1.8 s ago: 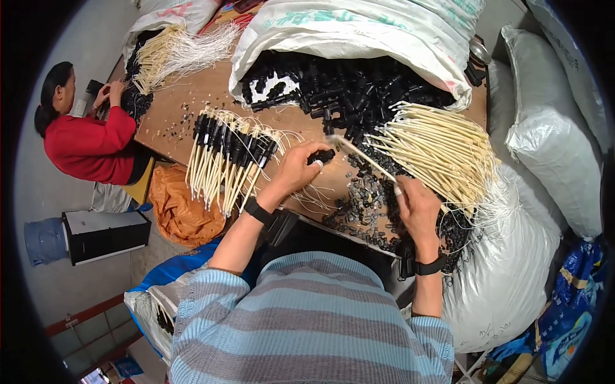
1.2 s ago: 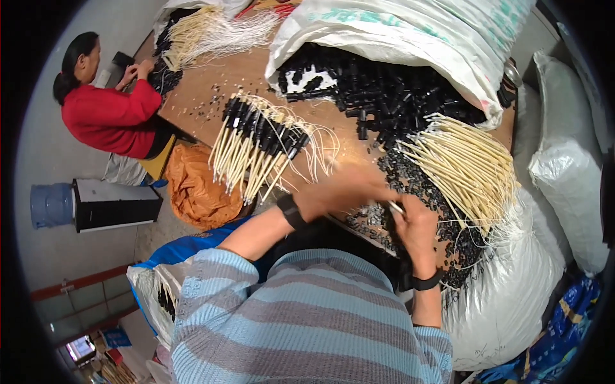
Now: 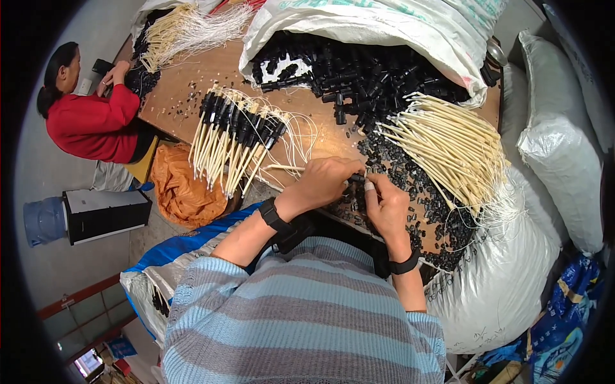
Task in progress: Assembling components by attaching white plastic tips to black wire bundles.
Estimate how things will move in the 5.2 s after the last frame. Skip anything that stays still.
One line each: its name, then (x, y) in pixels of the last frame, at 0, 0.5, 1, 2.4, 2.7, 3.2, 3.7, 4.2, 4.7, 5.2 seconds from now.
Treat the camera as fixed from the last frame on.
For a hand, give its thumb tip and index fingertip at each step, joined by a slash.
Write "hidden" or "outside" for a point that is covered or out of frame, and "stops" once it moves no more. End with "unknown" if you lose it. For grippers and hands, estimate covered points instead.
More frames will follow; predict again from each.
black plastic housing: (356, 178) (355, 171) (356, 178) hidden (366, 183) (354, 172) (357, 184) (339, 170) (212, 107) hidden
cream tube with white wire: (286, 168) (374, 167) (290, 164) hidden hidden (299, 162) (291, 172) (264, 171) (222, 155) hidden
left hand: (339, 181)/(359, 169) (351, 179)/(361, 164) (339, 177)/(357, 170) (366, 188)/(383, 183) (360, 182)/(370, 175) (356, 173)/(360, 171) (351, 188)/(369, 174) (326, 168)/(331, 163) (215, 116)/(204, 100) (334, 116)/(346, 112)
right hand: (366, 184)/(368, 178) (367, 191)/(367, 183) (369, 189)/(368, 180) (377, 187)/(375, 180) (372, 187)/(375, 181) (375, 187)/(375, 180) (375, 199)/(374, 182) (346, 174)/(348, 167) (334, 184)/(333, 176) (439, 181)/(442, 173)

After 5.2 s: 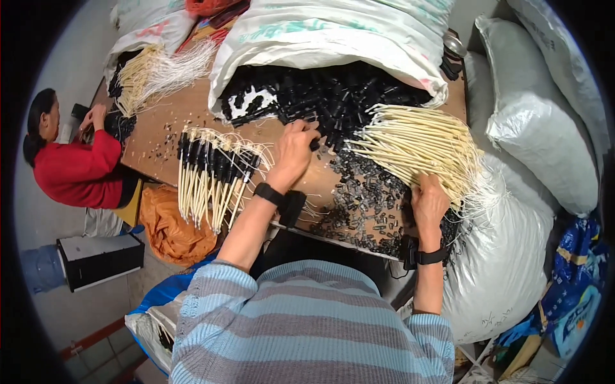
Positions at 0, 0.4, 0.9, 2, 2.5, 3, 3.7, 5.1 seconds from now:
black plastic housing: (313, 142) (331, 171) (324, 170) (331, 184) (326, 184) (333, 193) (337, 193) (342, 188)
cream tube with white wire: hidden hidden (369, 174) (354, 177) (351, 169) (360, 190) (378, 200) hidden
left hand: (307, 140)/(317, 134) (324, 174)/(334, 165) (318, 177)/(329, 159) (333, 188)/(331, 183) (326, 193)/(331, 185) (319, 194)/(335, 184) (326, 197)/(329, 184) (343, 188)/(349, 170)
right hand: (417, 185)/(419, 177) (415, 173)/(416, 165) (394, 195)/(394, 188) (376, 196)/(384, 200) (349, 203)/(347, 193) (344, 198)/(344, 192) (344, 198)/(343, 191) (353, 189)/(351, 188)

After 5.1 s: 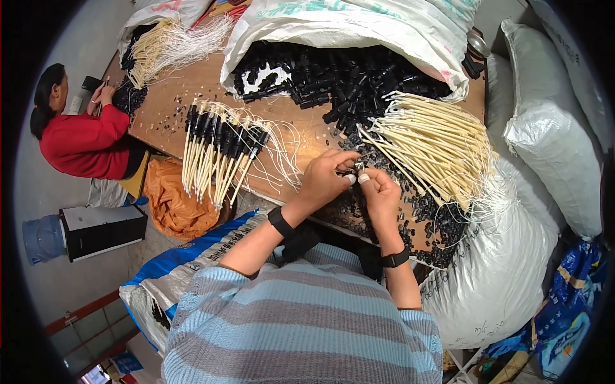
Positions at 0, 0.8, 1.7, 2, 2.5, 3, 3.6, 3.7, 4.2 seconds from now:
black plastic housing: hidden hidden hidden (325, 128) (314, 141) (332, 167) (341, 167) (332, 165) (339, 178)
cream tube with white wire: hidden hidden (379, 146) (382, 160) (350, 165) (350, 186) (360, 156) (354, 154) (356, 175)
left hand: (349, 173)/(356, 156) (344, 184)/(355, 173) (296, 130)/(303, 110) (321, 122)/(335, 118) (316, 147)/(322, 135) (328, 161)/(342, 163) (340, 172)/(340, 169) (337, 176)/(337, 169) (324, 180)/(340, 168)
right hand: (360, 176)/(357, 174) (370, 192)/(361, 177) (381, 170)/(386, 166) (405, 179)/(410, 177) (375, 192)/(373, 180) (368, 197)/(371, 172) (348, 193)/(349, 183) (346, 191)/(348, 182) (353, 186)/(353, 178)

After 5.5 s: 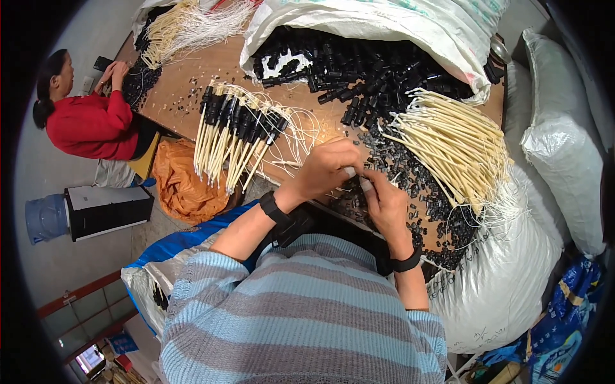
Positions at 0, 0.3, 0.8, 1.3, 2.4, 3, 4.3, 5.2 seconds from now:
black plastic housing: hidden (361, 183) (363, 176) (366, 169) (358, 169) hidden hidden hidden
cream tube with white wire: (288, 164) (336, 180) (319, 169) (404, 186) (284, 167) (220, 145) hidden hidden
cream tube with white wire: hidden hidden hidden hidden hidden hidden (388, 192) (369, 161)
left hand: (348, 170)/(358, 169) (351, 150)/(362, 139) (376, 181)/(392, 180) (364, 169)/(372, 165) (342, 172)/(353, 162) (264, 119)/(267, 96) (362, 188)/(380, 186) (338, 169)/(353, 157)
right hand: (365, 181)/(364, 172) (371, 184)/(371, 177) (380, 178)/(375, 170) (377, 177)/(380, 169) (355, 172)/(362, 162) (350, 184)/(353, 176) (384, 191)/(385, 182) (379, 180)/(378, 169)

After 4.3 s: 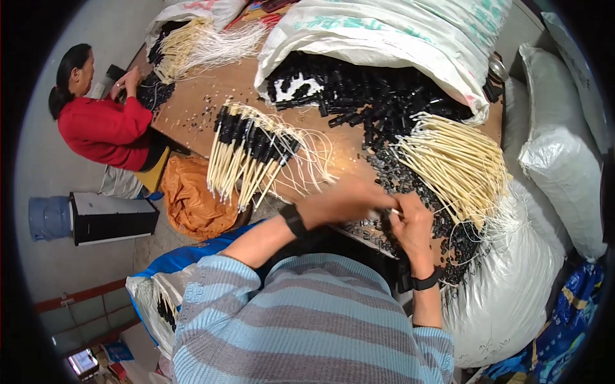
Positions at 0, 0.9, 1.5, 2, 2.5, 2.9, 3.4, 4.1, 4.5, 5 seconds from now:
black plastic housing: hidden (359, 184) (363, 194) (371, 207) (373, 205) (374, 204) (381, 192) (375, 185) (376, 190) (369, 186)
cream tube with white wire: (394, 210) (375, 182) (360, 194) (347, 204) (341, 202) (339, 201) hidden hidden (308, 186) (305, 190)
left hand: (369, 208)/(386, 205) (346, 189)/(360, 178) (358, 195)/(373, 186) (362, 171)/(379, 163) (315, 155)/(324, 145) (328, 156)/(336, 149) (374, 184)/(384, 177) (363, 183)/(372, 175) (369, 196)/(386, 182) (360, 192)/(369, 181)
right hand: (390, 210)/(391, 201) (385, 199)/(385, 189) (373, 204)/(374, 194) (378, 205)/(377, 197) (384, 203)/(380, 203) (385, 202)/(381, 202) (386, 192)/(382, 192) (382, 193)/(384, 186) (396, 199)/(393, 183) (385, 203)/(378, 184)

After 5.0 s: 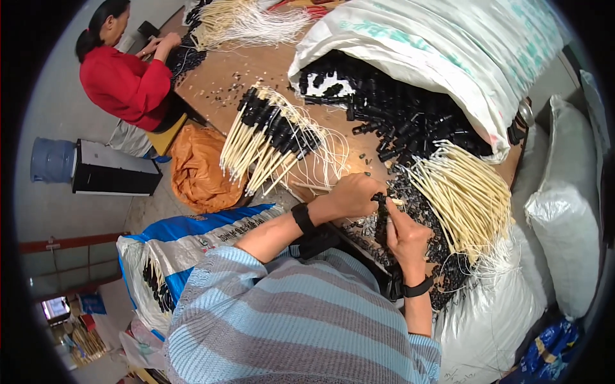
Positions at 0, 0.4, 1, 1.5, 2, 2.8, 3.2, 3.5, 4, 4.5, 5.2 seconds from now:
black plastic housing: (380, 199) (362, 185) hidden hidden hidden hidden hidden hidden hidden hidden hidden
cream tube with white wire: (317, 188) (289, 181) hidden hidden hidden hidden hidden hidden hidden hidden hidden
black plastic housing: hidden hidden (368, 131) (363, 157) (393, 202) (374, 193) (381, 203) (379, 205) (379, 212) (380, 208) (382, 201)
cream tube with white wire: hidden hidden hidden (403, 184) (398, 189) (390, 196) (324, 182) (323, 181) (351, 205) (344, 188) (343, 161)
left hand: (370, 202)/(380, 193) (348, 190)/(359, 178) (361, 136)/(370, 124) (358, 163)/(370, 149) (380, 217)/(384, 212) (362, 193)/(378, 187) (366, 205)/(387, 196) (368, 199)/(384, 196) (360, 169)/(371, 161) (389, 206)/(405, 206) (382, 192)/(396, 187)
right hand: (391, 218)/(389, 199) (372, 187)/(379, 173) (441, 209)/(442, 208) (417, 214)/(419, 207) (395, 212)/(397, 199) (395, 210)/(396, 204) (389, 211)/(391, 204) (386, 210)/(387, 203) (389, 212)/(388, 212) (392, 208)/(389, 204) (387, 211)/(389, 211)

